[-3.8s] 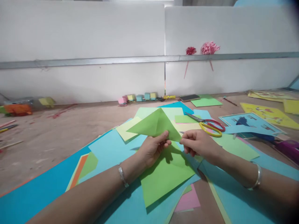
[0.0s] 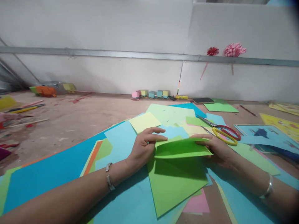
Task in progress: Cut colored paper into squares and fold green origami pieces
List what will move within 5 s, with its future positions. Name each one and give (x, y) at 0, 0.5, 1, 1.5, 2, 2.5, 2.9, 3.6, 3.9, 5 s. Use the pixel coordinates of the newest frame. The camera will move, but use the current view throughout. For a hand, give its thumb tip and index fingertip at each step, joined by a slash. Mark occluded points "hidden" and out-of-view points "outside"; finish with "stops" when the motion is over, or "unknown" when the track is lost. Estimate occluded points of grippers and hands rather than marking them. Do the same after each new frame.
small green origami paper: (181, 149) (184, 145) (180, 135) (177, 142) (176, 144) (176, 147) (176, 149) (174, 155) (173, 153) (175, 149)
left hand: (161, 140)/(167, 140) (168, 148)/(174, 150) (164, 141)/(167, 142) (163, 138)/(167, 131) (163, 137)/(165, 138) (161, 137)/(167, 137) (161, 137)/(166, 138) (161, 143)/(166, 148) (159, 140)/(163, 144) (159, 137)/(161, 140)
right hand: (192, 142)/(189, 140) (192, 137)/(194, 137) (195, 139)/(194, 126) (191, 135)/(194, 137) (190, 134)/(189, 136) (190, 134)/(189, 138) (189, 134)/(189, 138) (185, 141)/(186, 145) (185, 140)/(186, 145) (189, 135)/(189, 139)

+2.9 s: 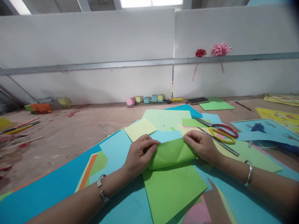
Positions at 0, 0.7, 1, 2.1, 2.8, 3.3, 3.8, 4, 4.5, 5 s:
small green origami paper: (171, 154) (171, 161) (170, 158) (171, 155) (171, 158) (171, 159) (177, 159) (177, 157) (176, 160) (173, 160)
left hand: (155, 144)/(160, 144) (156, 150)/(162, 154) (153, 147)/(159, 151) (154, 144)/(157, 146) (153, 149)/(155, 153) (160, 150)/(168, 158) (173, 150)/(167, 152) (175, 160)/(167, 152) (168, 170)/(179, 154) (152, 173)/(178, 154)
right hand: (184, 137)/(185, 142) (181, 144)/(183, 149) (182, 144)/(183, 149) (184, 138)/(185, 142) (183, 143)/(185, 147) stops

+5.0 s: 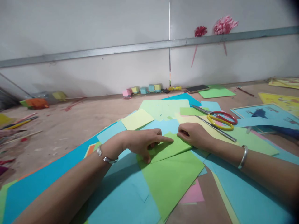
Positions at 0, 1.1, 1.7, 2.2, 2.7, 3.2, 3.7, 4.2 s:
small green origami paper: (169, 148) (175, 144) (175, 143) (176, 141) (176, 140) (175, 139) (176, 137) (173, 119)
left hand: (148, 160)/(174, 142) (171, 155)/(176, 162) (173, 157)/(180, 159) (175, 153)/(183, 154) (176, 150)/(186, 150) (173, 150)/(191, 148) (178, 135)/(176, 130) (164, 120)/(165, 126)
right hand: (179, 134)/(183, 136) (179, 133)/(182, 136) (178, 130)/(180, 132) (180, 126)/(177, 129) (180, 129)/(178, 129) (181, 129)/(178, 129) (184, 126)/(179, 120) (186, 116)/(186, 109)

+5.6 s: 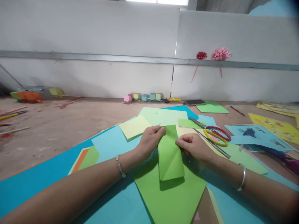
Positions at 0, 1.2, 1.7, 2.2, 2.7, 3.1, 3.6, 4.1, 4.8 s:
small green origami paper: (170, 153) (170, 124) (171, 122) (172, 124) (176, 121) (187, 117) (178, 122) (180, 123) (175, 116)
left hand: (168, 128)/(164, 137) (171, 134)/(168, 136) (175, 141)/(171, 136) (175, 144)/(172, 139) (173, 140)/(170, 137) (181, 149)/(176, 147) (183, 153)/(176, 153) (175, 148)/(169, 153) (172, 141)/(169, 144)
right hand: (173, 141)/(182, 150) (177, 137)/(178, 137) (177, 136)/(179, 137) (178, 139)/(180, 142) (178, 141)/(177, 139) (177, 138)/(177, 137) (176, 145)/(174, 140) (189, 125)/(193, 122) (194, 117)/(194, 116)

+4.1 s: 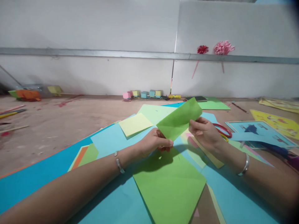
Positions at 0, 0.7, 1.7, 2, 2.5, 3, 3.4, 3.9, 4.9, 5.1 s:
small green origami paper: (179, 119) (175, 113) (173, 135) (168, 143) (170, 133) (170, 134) (172, 129) (177, 122) (176, 129) (176, 129)
left hand: (175, 145)/(169, 150) (171, 138)/(168, 141) (176, 139)/(176, 129) (176, 137)/(179, 130) (172, 133)/(170, 126) (165, 137)/(167, 128) (170, 140)/(173, 127) (168, 122)/(166, 113) (163, 124)/(163, 122) (162, 123)/(163, 122)
right hand: (189, 122)/(193, 119) (194, 114)/(194, 113) (178, 131)/(181, 138) (174, 140)/(177, 144) (181, 140)/(171, 144) (183, 139)/(179, 138) (182, 129)/(181, 129) (186, 123)/(187, 123) (189, 120)/(189, 120) (189, 121)/(190, 121)

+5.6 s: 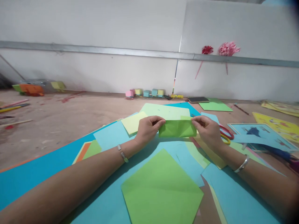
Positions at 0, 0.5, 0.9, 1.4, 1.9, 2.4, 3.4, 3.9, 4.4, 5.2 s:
small green origami paper: (178, 128) (175, 134) (173, 141) (173, 142) (176, 143) stops
left hand: (164, 121)/(165, 124) (161, 125)/(160, 130) (159, 132)/(159, 135) (158, 135)/(163, 139) (175, 135)/(171, 137) (174, 151)/(169, 139) (175, 144)/(164, 146) (172, 153)/(164, 146) (168, 155)/(163, 145) (168, 154)/(163, 145)
right hand: (193, 121)/(191, 122) (190, 125)/(189, 128) (187, 132)/(187, 136) (187, 134)/(186, 138) (186, 134)/(186, 138) (186, 134)/(186, 138) (185, 134)/(186, 138) (186, 134)/(186, 138) (180, 135)/(182, 136) (200, 146)/(202, 146)

